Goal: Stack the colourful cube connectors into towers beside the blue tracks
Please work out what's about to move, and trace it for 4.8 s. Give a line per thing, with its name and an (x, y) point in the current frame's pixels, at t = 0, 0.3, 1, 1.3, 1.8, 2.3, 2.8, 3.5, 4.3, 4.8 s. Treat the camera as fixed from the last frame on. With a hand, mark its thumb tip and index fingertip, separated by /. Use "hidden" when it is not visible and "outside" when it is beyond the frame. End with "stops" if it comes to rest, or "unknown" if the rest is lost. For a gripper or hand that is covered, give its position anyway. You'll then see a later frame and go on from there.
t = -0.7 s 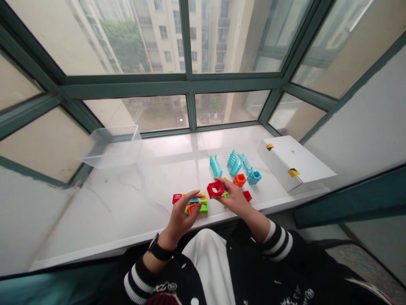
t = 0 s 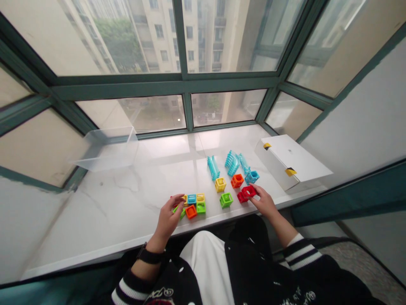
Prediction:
green cube connector: (201, 208) (201, 208) (201, 208) (201, 208) (201, 208) (201, 208) (198, 208) (197, 210) (198, 199) (192, 199)
yellow cube connector: (200, 198) (200, 198) (200, 198) (200, 198) (200, 198) (200, 198) (197, 198) (196, 199) (186, 191) (186, 191)
red cube connector: (172, 201) (172, 201) (172, 201) (172, 201) (172, 201) (172, 201) (172, 201) (168, 205) (161, 208) (161, 208)
orange cube connector: (191, 212) (191, 212) (191, 212) (191, 212) (191, 212) (191, 211) (188, 210) (190, 213) (183, 210) hidden
blue cube connector: (192, 199) (192, 199) (192, 199) (192, 199) (192, 199) (192, 199) (192, 199) (187, 199) (181, 200) (178, 200)
yellow cube connector: (185, 199) (185, 199) (185, 199) (185, 199) (185, 199) (185, 199) (185, 199) (178, 201) (169, 204) (170, 204)
green cube connector: (181, 213) (181, 213) (181, 213) (181, 213) (181, 213) (184, 212) (180, 212) hidden hidden (170, 213)
left hand: (183, 203)/(184, 196) (182, 203)/(184, 197) (181, 203)/(182, 198) (177, 203)/(177, 197) (175, 207)/(175, 199) (190, 219)/(190, 202) (181, 217)/(184, 203) (191, 216)/(197, 201) (190, 209)/(190, 198) (186, 198)/(190, 195)
right hand: (249, 196)/(248, 184) (247, 198)/(246, 186) (241, 199)/(243, 192) (242, 199)/(244, 191) (250, 202)/(250, 188) (226, 199)/(220, 194) (204, 213)/(197, 204) (204, 214)/(199, 210) (200, 207)/(200, 193) (200, 205)/(198, 188)

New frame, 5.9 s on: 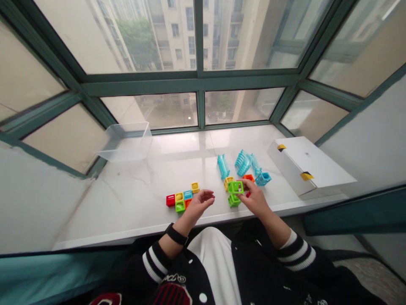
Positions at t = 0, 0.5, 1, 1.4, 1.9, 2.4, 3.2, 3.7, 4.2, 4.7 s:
orange cube connector: (188, 203) (188, 203) (188, 203) (188, 203) (188, 203) (188, 203) (188, 203) (188, 203) (188, 203) (194, 209)
left hand: (215, 200)/(212, 195) (234, 207)/(231, 194) (232, 206)/(232, 197) (232, 206)/(232, 197) (231, 206)/(232, 197) (231, 206)/(232, 197) (231, 207)/(232, 197) (223, 203)/(222, 193) (171, 199)/(170, 194) (193, 205)/(194, 196)
right hand: (237, 192)/(237, 183) (245, 197)/(244, 188) (241, 197)/(239, 189) (240, 199)/(238, 191) (240, 199)/(238, 191) (240, 199)/(239, 191) (240, 202)/(239, 192) (241, 203)/(238, 189) (239, 193)/(235, 183) (205, 204)/(200, 190)

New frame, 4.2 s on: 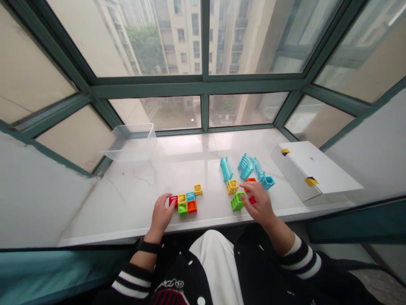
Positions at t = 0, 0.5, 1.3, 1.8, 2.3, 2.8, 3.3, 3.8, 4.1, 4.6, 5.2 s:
yellow cube connector: (198, 190) (204, 195) (210, 201) (208, 199) (208, 201) (216, 190) (246, 176) (244, 176) (238, 179) (235, 182) (234, 182)
left hand: (174, 200)/(173, 195) (195, 206)/(197, 198) (193, 207)/(194, 199) (202, 205)/(201, 193) (205, 206)/(204, 196) (217, 197)/(211, 187) (227, 182)/(226, 176) (229, 191)/(231, 182) stops
right hand: (243, 196)/(238, 186) (208, 206)/(203, 192) (210, 206)/(210, 197) (209, 205)/(210, 193) (209, 208)/(207, 194) (219, 197)/(220, 180) (246, 182)/(249, 169) (245, 183)/(243, 170) (240, 185)/(236, 173) (238, 187)/(233, 178) (237, 188)/(232, 178)

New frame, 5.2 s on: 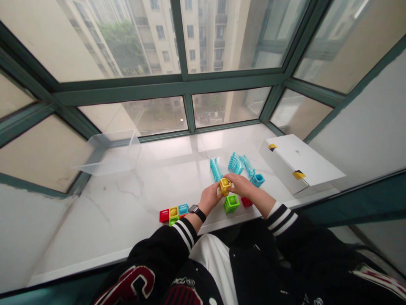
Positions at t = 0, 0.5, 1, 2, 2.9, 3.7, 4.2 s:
red cube connector: (164, 216) (164, 216) (164, 216) (164, 216) (174, 215) (179, 219) (170, 214)
orange cube connector: (184, 223) (184, 223) (184, 223) (184, 223) (193, 215) (201, 210) (197, 215)
blue cube connector: (183, 209) (183, 209) (183, 209) (183, 209) (190, 204) (197, 202) (194, 203)
yellow cube connector: (174, 213) (174, 213) (174, 213) (174, 213) (183, 209) (191, 209) (186, 208)
green cube connector: (173, 221) (173, 221) (173, 221) (173, 221) (187, 219) (196, 216) (188, 218)
left hand: (223, 195)/(222, 186) (222, 195)/(222, 186) (223, 195)/(222, 187) (156, 206)/(157, 202) (176, 218)/(175, 209) (183, 223)/(183, 212) (171, 221)/(165, 210)
right hand: (229, 190)/(223, 179) (228, 190)/(221, 177) (229, 190)/(220, 178) (228, 180)/(223, 170) (199, 223)/(192, 212) (199, 223)/(193, 210) (195, 221)/(190, 206)

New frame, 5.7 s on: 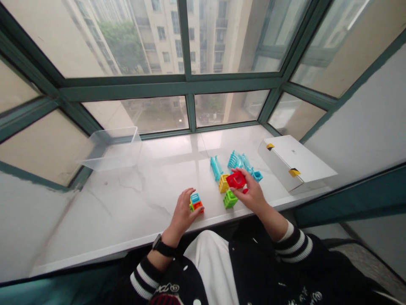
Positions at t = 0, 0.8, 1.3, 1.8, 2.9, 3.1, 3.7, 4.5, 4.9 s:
red cube connector: (237, 180) (254, 188) stops
blue cube connector: (195, 199) (195, 199) (195, 199) (195, 199) (191, 201) (191, 201) (192, 201) (187, 202) (187, 202)
green cube connector: (192, 209) (191, 210) (191, 210) (191, 210) (188, 213) (187, 214) (188, 214) (182, 211) hidden
left hand: (200, 207)/(196, 191) (196, 212)/(195, 197) (196, 212)/(195, 197) (196, 212)/(195, 197) (191, 218)/(191, 203) (191, 219)/(191, 205) (191, 218)/(192, 205) (195, 209)/(191, 195) (198, 207)/(194, 194)
right hand: (231, 188)/(235, 169) (251, 193)/(255, 180) (246, 197)/(250, 186) (246, 197)/(249, 189) (222, 209)/(216, 206) (201, 215)/(196, 213) (204, 212)/(200, 214) (203, 204)/(204, 203) (200, 211)/(198, 192)

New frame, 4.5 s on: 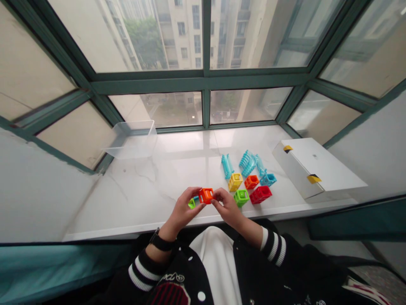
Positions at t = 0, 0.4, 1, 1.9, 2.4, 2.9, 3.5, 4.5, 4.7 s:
orange cube connector: (206, 196) (207, 194) (229, 189) (259, 175) (255, 176) stops
blue cube connector: (197, 200) (197, 200) (197, 200) (197, 193) (197, 193) (197, 193) (197, 194) (207, 202) (209, 200)
yellow cube connector: hidden hidden (190, 195) (189, 193) (189, 194) (189, 194) (190, 194) (199, 201) (196, 199)
green cube connector: (192, 203) hidden hidden (191, 203) (192, 203) (192, 203) (191, 204) (199, 211) (196, 208)
left hand: (204, 204)/(201, 189) (207, 202)/(204, 189) (216, 198)/(216, 189) (193, 205)/(195, 196) (193, 205)/(195, 196) (193, 206)/(196, 196) (192, 208)/(195, 197) (199, 216)/(203, 198) (198, 212)/(199, 196)
right hand: (212, 200)/(213, 198) (209, 206)/(209, 188) (225, 197)/(229, 176) (257, 179)/(257, 169) (253, 180)/(253, 171) (252, 181)/(253, 175) (253, 180)/(254, 169) (211, 207)/(207, 199) (210, 207)/(209, 199)

